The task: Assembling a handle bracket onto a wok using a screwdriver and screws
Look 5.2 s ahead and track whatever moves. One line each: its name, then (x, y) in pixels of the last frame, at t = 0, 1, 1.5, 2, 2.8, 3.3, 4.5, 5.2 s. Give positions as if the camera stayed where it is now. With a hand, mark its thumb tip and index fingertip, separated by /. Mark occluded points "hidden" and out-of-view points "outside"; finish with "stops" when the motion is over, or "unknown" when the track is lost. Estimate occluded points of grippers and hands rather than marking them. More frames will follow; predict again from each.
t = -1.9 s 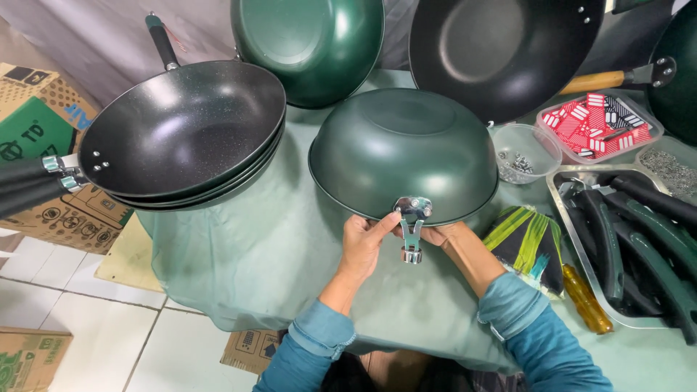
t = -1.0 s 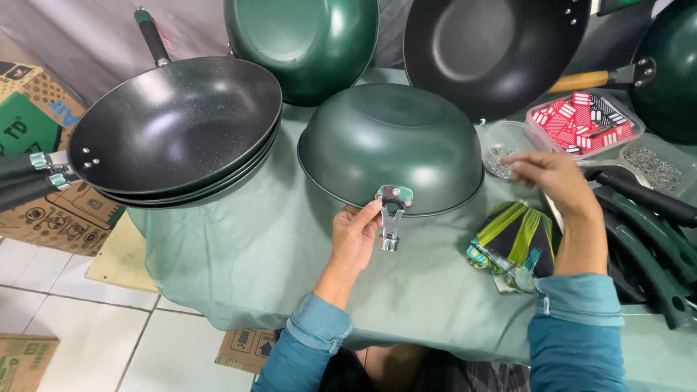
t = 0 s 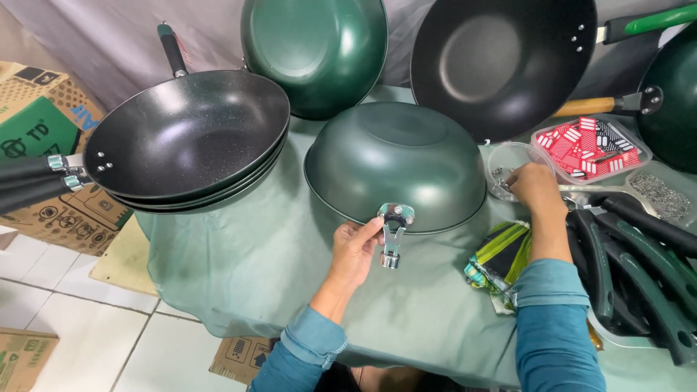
metal handle bracket: (393, 233) (393, 234) (392, 234) (388, 246) (392, 243) (395, 244) (394, 240) (395, 239)
small metal nut: hidden (502, 184) (489, 144) (374, 216) (379, 221) (379, 223) (382, 219) (388, 218)
left hand: (381, 223)/(377, 221) (381, 221)/(376, 239) (380, 222)/(379, 234) (380, 224)/(379, 229) (382, 224)/(383, 230) (382, 225)/(386, 231) stops
right hand: (517, 187)/(509, 182) (508, 186)/(506, 187) (494, 147)/(495, 146) (377, 221)/(379, 224) (382, 219)/(383, 217) (381, 219)/(386, 220) (402, 216)/(390, 220) (417, 210)/(405, 231)

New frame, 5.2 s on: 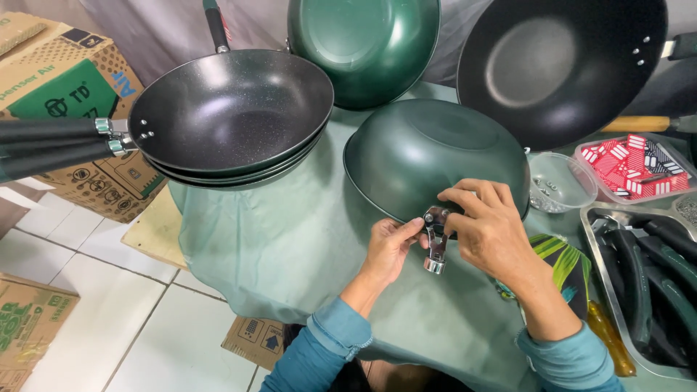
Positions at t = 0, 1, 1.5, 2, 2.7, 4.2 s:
green wok with black speckled interior: (437, 163) (437, 164) (438, 169) (439, 185) (483, 219) (448, 212)
metal handle bracket: (437, 238) (432, 245) (432, 235) (419, 262) (413, 281) (345, 167)
left hand: (425, 225)/(428, 228) (421, 222)/(423, 231) (415, 216)/(410, 230) (377, 249)/(376, 242) (364, 226)/(370, 198) (367, 215)/(364, 221)
right hand: (466, 211)/(450, 231) (427, 217)/(433, 217) (508, 236)/(505, 187) (521, 240)/(502, 195) (624, 263)/(612, 210) (558, 226)/(548, 224)

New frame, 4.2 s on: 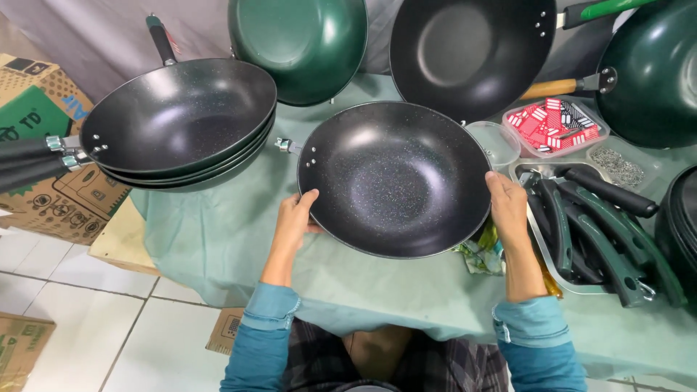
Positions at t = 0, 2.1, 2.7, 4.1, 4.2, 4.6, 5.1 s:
green wok with black speckled interior: (395, 180) (402, 172) (391, 178) (402, 152) (400, 153) (390, 150) (405, 146)
metal handle bracket: (292, 147) (295, 138) (290, 147) (289, 127) (284, 130) (273, 143) (283, 149)
yellow-handled screwdriver: (548, 279) (584, 239) (433, 131) (388, 162) (386, 163) (384, 151) (387, 150)
left hand: (318, 188)/(319, 196) (305, 182)/(309, 172) (320, 178)/(310, 164) (314, 163)/(301, 130) (312, 163)/(298, 130) (304, 168)/(291, 137) (314, 174)/(300, 138)
right hand: (493, 179)/(486, 180) (628, 264)/(624, 233) (461, 150)/(457, 134) (422, 172)/(409, 159) (418, 173)/(405, 160) (419, 155)/(407, 144) (420, 150)/(408, 142)

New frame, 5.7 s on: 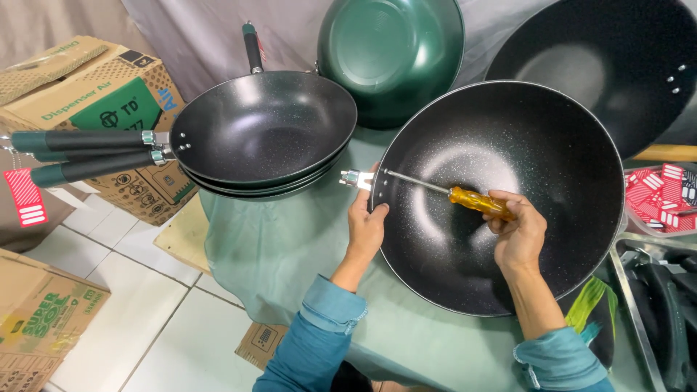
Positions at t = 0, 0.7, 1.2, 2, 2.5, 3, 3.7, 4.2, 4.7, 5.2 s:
right hand: (510, 206)/(493, 192) (510, 209)/(504, 180) (517, 204)/(516, 185) (519, 213)/(516, 182) (520, 204)/(516, 188) (525, 201)/(523, 190) (523, 197)/(517, 189) (518, 206)/(518, 190) (506, 215)/(504, 191) (515, 206)/(514, 187)

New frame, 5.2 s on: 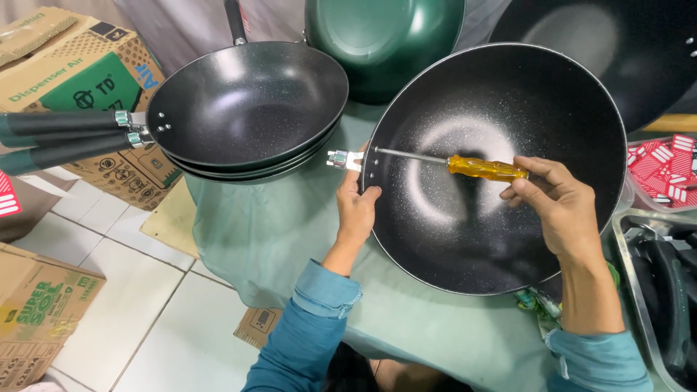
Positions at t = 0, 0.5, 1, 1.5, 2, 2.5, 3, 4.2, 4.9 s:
yellow-handled screwdriver: (467, 167) (466, 167) (471, 168) (468, 170) (468, 170) (467, 170) (470, 170) (468, 177) (463, 180)
right hand: (515, 184)/(515, 164) (521, 178)/(518, 163) (525, 186)/(519, 156) (519, 189)/(512, 162) (521, 185)/(518, 165) (515, 188)/(511, 168) (518, 183)/(513, 166) (519, 190)/(517, 164) (518, 187)/(509, 180)

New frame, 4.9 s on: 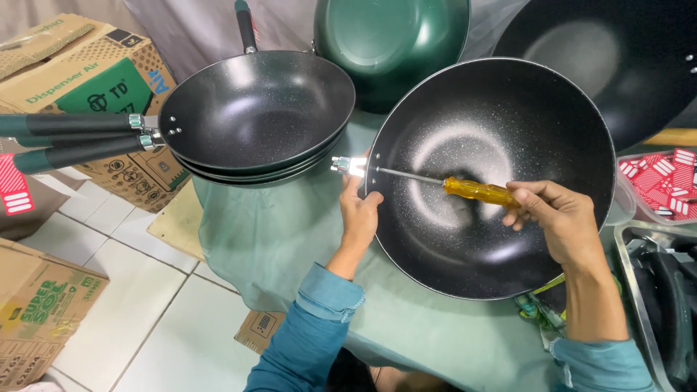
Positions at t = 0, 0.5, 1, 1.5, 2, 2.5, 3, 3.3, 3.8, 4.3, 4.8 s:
right hand: (516, 195)/(508, 188) (518, 190)/(509, 187) (515, 194)/(511, 184) (517, 194)/(512, 180) (509, 199)/(509, 178) (515, 192)/(509, 177) (515, 196)/(512, 176) (514, 195)/(512, 173) (517, 188)/(504, 179) (514, 203)/(505, 183) (517, 197)/(500, 185)

